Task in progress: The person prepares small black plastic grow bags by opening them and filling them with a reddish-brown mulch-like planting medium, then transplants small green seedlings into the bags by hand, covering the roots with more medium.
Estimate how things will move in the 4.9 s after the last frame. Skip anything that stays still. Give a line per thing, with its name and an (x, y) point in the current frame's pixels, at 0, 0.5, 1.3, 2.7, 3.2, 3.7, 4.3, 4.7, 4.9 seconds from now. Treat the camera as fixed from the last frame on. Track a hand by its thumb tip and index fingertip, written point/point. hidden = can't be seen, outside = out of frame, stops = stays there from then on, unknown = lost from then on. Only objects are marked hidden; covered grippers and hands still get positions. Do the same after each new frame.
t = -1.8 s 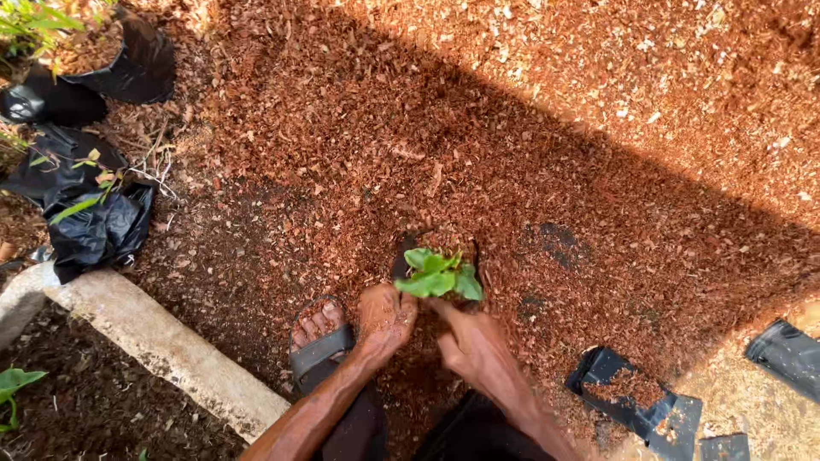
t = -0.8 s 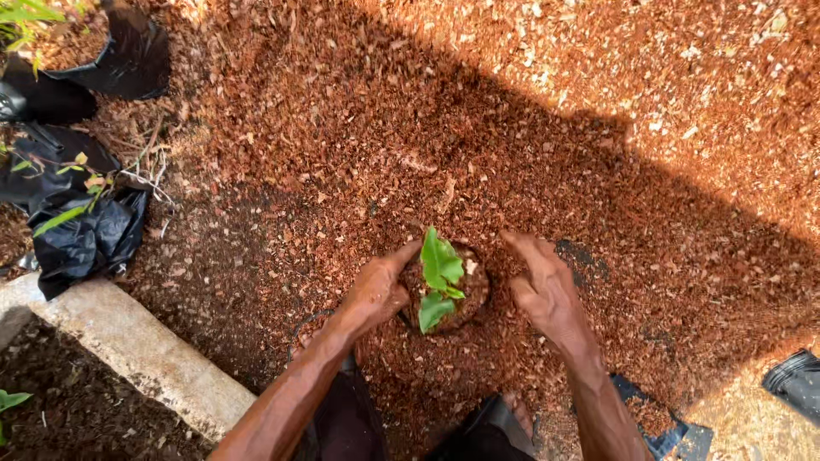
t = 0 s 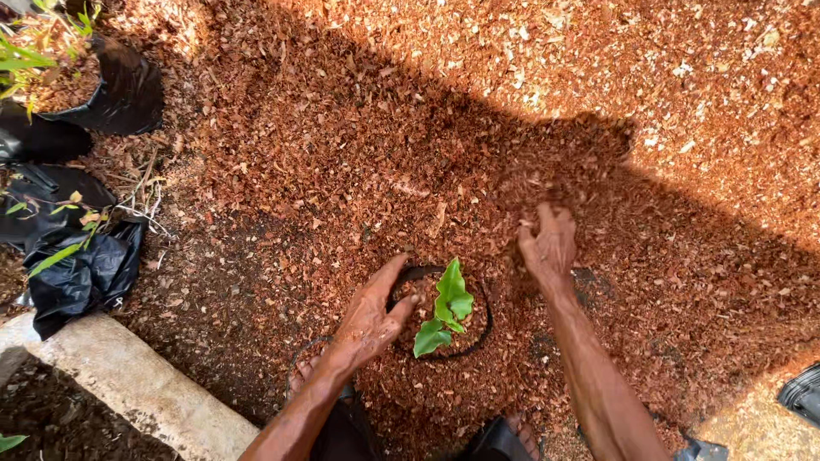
small black plastic grow bag: (442, 311) (438, 297) (425, 316) (440, 316) (431, 313) (450, 311) (442, 321) stops
small green seedling: (445, 309) (424, 301) (408, 331) (436, 321) (440, 341) (450, 316) (421, 294) (419, 288) (405, 298)
left hand: (413, 309)/(404, 262) (403, 268)/(406, 257) (396, 355)/(400, 328) (407, 329)/(405, 295) (415, 339)/(388, 308) (432, 350)/(404, 273) (432, 320)/(392, 269) (439, 307)/(406, 265) (425, 345)/(393, 275)
right hand: (525, 240)/(536, 221) (483, 341)/(467, 329) (474, 358)/(449, 306) (481, 352)/(475, 342) (492, 355)/(494, 303) (495, 347)/(484, 327) (517, 208)/(543, 165) (507, 302)/(511, 284) (482, 375)/(466, 341)

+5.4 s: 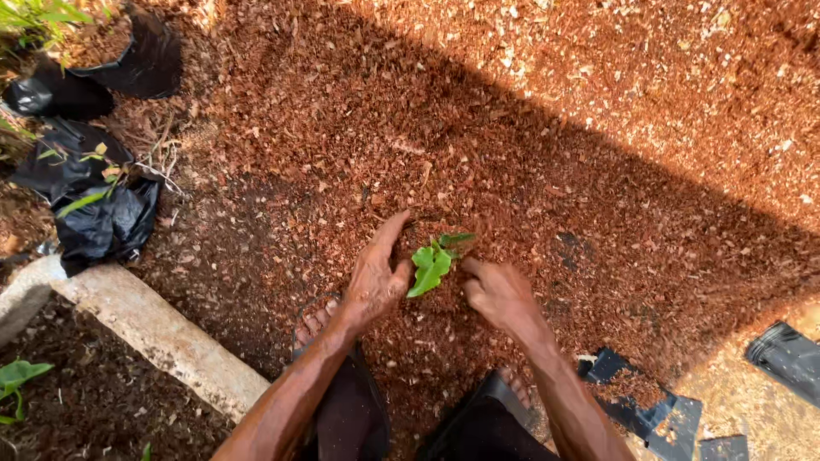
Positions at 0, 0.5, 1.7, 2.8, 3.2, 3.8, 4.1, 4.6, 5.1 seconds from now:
small black plastic grow bag: (437, 260) (430, 271) (434, 268) (447, 272) (443, 264) (452, 267) (445, 258) (440, 263) (436, 265)
small green seedling: (436, 262) (440, 281) (458, 263) (456, 272) (451, 258) (455, 253) (441, 230) (454, 253) (449, 255)
left hand: (412, 289)/(407, 231) (418, 292)/(396, 256) (420, 284)/(388, 257) (401, 282)/(405, 238) (419, 290)/(404, 254) (443, 293)/(426, 233) (429, 272)/(417, 226) (398, 303)/(394, 316) (401, 333)/(403, 296)
right hand: (486, 301)/(471, 287) (485, 309)/(463, 281) (482, 348)/(467, 309) (474, 326)/(466, 328) (489, 308)/(488, 266) (490, 294)/(481, 275) (497, 309)/(484, 278) (473, 340)/(452, 321) (477, 375)/(464, 348)

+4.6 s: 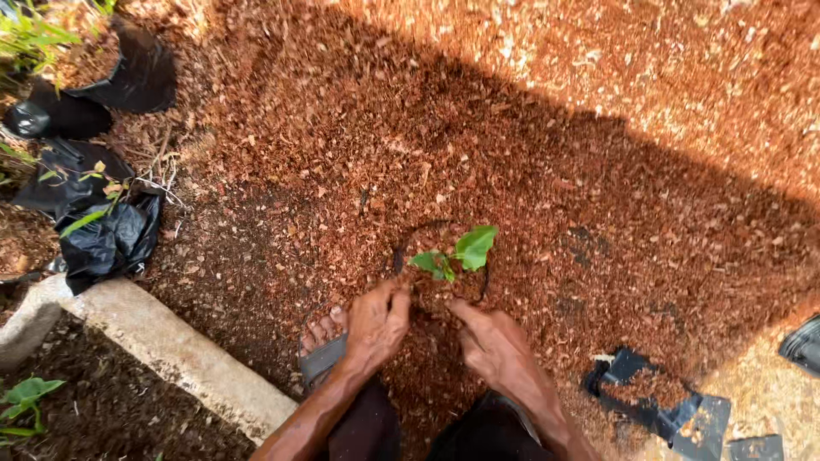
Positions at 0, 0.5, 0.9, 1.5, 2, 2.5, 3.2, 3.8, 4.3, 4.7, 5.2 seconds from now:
small black plastic grow bag: (441, 266) (437, 269) (442, 273) (442, 274) (452, 283) (447, 265) (454, 283) (436, 268) (434, 276) (435, 264) (436, 285)
small green seedling: (455, 255) (450, 257) (451, 265) (457, 276) (461, 278) (455, 284) (462, 288) (433, 261) (449, 278) (460, 265) (448, 271)
left hand: (398, 307)/(395, 321) (401, 339)/(403, 301) (405, 294)/(404, 253) (406, 293)/(407, 242) (417, 287)/(406, 237) (416, 264)/(424, 236) (428, 299)/(444, 259) (417, 288)/(403, 254) (414, 291)/(393, 238) (415, 291)/(398, 263) (409, 297)/(394, 305)
right hand: (477, 344)/(455, 325) (481, 381)/(468, 352) (510, 331)/(486, 302) (512, 343)/(493, 303) (512, 319)/(499, 271) (509, 293)/(497, 251) (510, 303)/(510, 262) (488, 311)/(463, 284) (497, 318)/(487, 273) (472, 326)/(455, 312) (502, 348)/(484, 313)

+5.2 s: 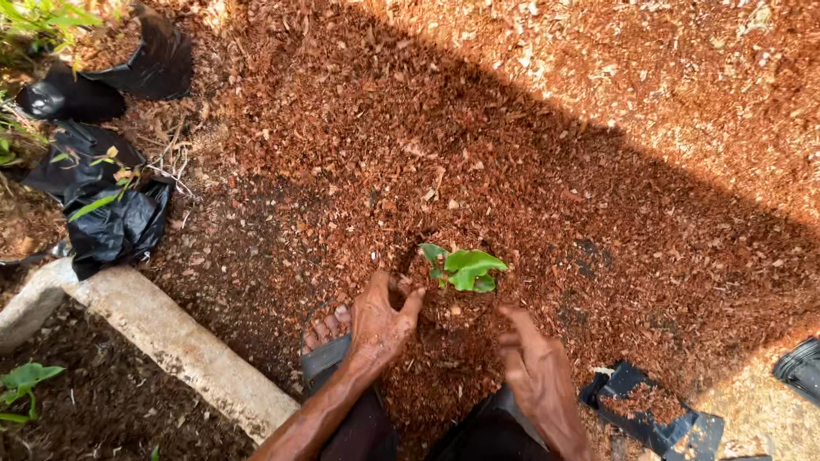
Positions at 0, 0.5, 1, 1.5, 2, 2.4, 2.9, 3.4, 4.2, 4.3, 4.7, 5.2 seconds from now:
small black plastic grow bag: (448, 282) (458, 270) (455, 278) (450, 277) (459, 279) (454, 276) (465, 277) (461, 273) (458, 281) (453, 275) (463, 281) (456, 275)
left hand: (421, 293)/(405, 300) (420, 309)/(403, 324) (420, 342)/(426, 343) (415, 315)/(402, 322) (430, 305)/(411, 284) (427, 310)/(409, 282) (418, 297)/(421, 248) (432, 305)/(438, 250) (419, 287)/(438, 262) (432, 284)/(443, 259) (431, 295)/(430, 247) (412, 303)/(407, 322)
right hand: (513, 347)/(495, 311) (491, 355)/(466, 313) (464, 372)/(460, 352) (488, 347)/(463, 330) (534, 304)/(535, 261) (463, 294)/(460, 280) (518, 296)/(502, 278) (498, 277)/(472, 252) (515, 280)/(485, 266) (494, 285)/(468, 280) (513, 326)/(516, 284) (473, 341)/(460, 336)

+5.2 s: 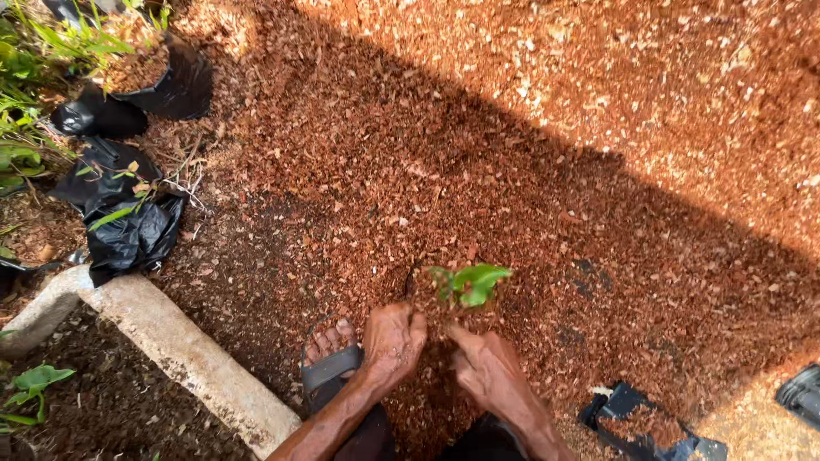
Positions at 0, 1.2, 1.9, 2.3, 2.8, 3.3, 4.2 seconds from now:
small black plastic grow bag: (452, 295) (454, 297) (456, 284) (458, 289) (455, 289) (456, 293) (460, 279)
small green seedling: (469, 283) (456, 307) (463, 297) (464, 295) (481, 273) (468, 293) (462, 295)
left hand: (409, 322)/(404, 341) (417, 304)/(435, 254) (431, 293)/(420, 250) (428, 360)/(442, 361) (460, 315)/(468, 324) (398, 334)/(399, 311) (448, 311)/(463, 278)
right hand: (468, 361)/(456, 355) (524, 320)/(494, 283) (512, 318)/(486, 291) (498, 378)/(506, 340) (478, 362)/(459, 350) (501, 372)/(505, 346) (489, 312)/(482, 273)

